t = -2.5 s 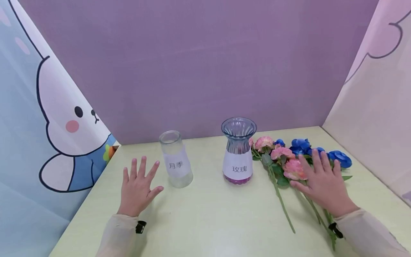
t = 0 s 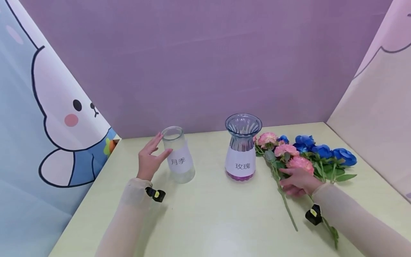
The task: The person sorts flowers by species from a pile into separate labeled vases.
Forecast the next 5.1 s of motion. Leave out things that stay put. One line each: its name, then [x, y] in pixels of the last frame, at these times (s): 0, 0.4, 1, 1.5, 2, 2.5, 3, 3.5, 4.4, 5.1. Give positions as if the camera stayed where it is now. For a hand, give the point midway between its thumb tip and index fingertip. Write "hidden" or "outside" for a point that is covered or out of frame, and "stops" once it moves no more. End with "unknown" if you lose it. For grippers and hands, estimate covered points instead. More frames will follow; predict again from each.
pink flower stem with bud: [272, 161] [272, 161] [269, 160] [267, 155] [281, 141] [296, 143] [307, 159] [295, 163] [275, 167] [273, 139]
right hand: [279, 177] [277, 180] [272, 178] [266, 174] [272, 162] [273, 158] [260, 163] [242, 170] [219, 158] [213, 137]

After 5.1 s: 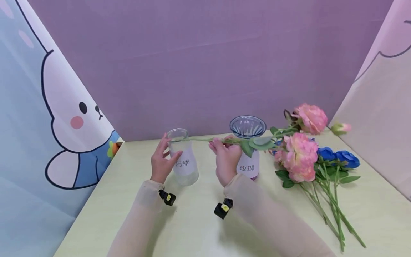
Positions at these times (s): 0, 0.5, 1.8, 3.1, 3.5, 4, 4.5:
pink flower stem with bud: [277, 140] [256, 99] [177, 87] [152, 115] [150, 111] stops
right hand: [218, 139] [206, 122] [177, 132] [173, 132] [181, 134] [219, 169] [280, 177]

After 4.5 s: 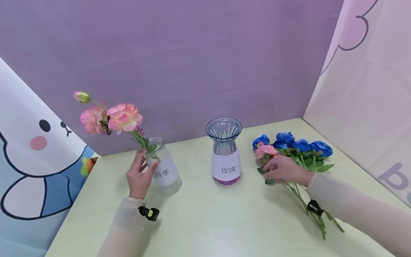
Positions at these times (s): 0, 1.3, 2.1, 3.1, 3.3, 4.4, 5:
pink flower stem with broad leaves: [270, 156] [270, 156] [272, 169] [255, 172] [250, 172] [219, 158] [214, 136]
right hand: [261, 175] [290, 189] [275, 187] [237, 183] [227, 180] [193, 159] [185, 140]

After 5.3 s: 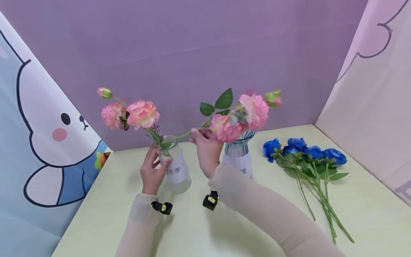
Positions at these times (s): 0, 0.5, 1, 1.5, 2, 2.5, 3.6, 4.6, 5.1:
pink flower stem with broad leaves: [225, 121] [196, 90] [179, 92] [170, 106] [167, 116] [173, 124] stops
left hand: [165, 154] [165, 154] [165, 154] [165, 154] [164, 154] [164, 153] [209, 150] [228, 139] [230, 143]
right hand: [192, 129] [179, 111] [171, 118] [167, 131] [168, 137] [171, 141] [232, 176] [299, 179] [306, 173]

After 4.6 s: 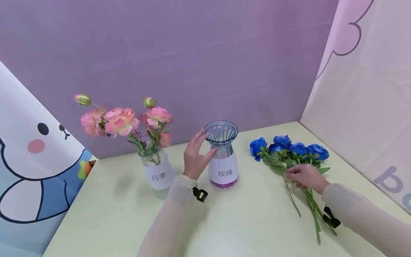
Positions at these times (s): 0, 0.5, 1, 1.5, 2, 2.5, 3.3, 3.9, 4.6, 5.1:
blue rose: [282, 167] [282, 167] [282, 167] [281, 168] [276, 165] [278, 154] [282, 135] [290, 135] [297, 137] [305, 129]
right hand: [284, 176] [291, 170] [296, 181] [293, 186] [282, 182] [273, 170] [270, 158] [267, 155] [266, 150] [272, 140]

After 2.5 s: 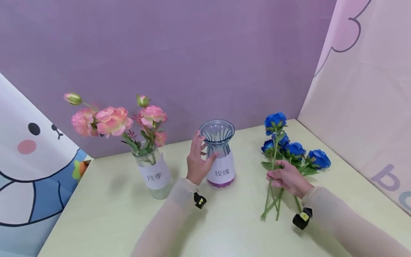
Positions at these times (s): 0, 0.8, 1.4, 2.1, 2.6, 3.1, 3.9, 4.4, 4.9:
blue rose: [275, 153] [280, 134] [288, 134] [294, 136] [303, 128] [317, 109] [314, 77] [270, 65] [245, 74]
right hand: [270, 169] [267, 157] [264, 154] [263, 149] [270, 140] [277, 121] [269, 97] [240, 100] [226, 105]

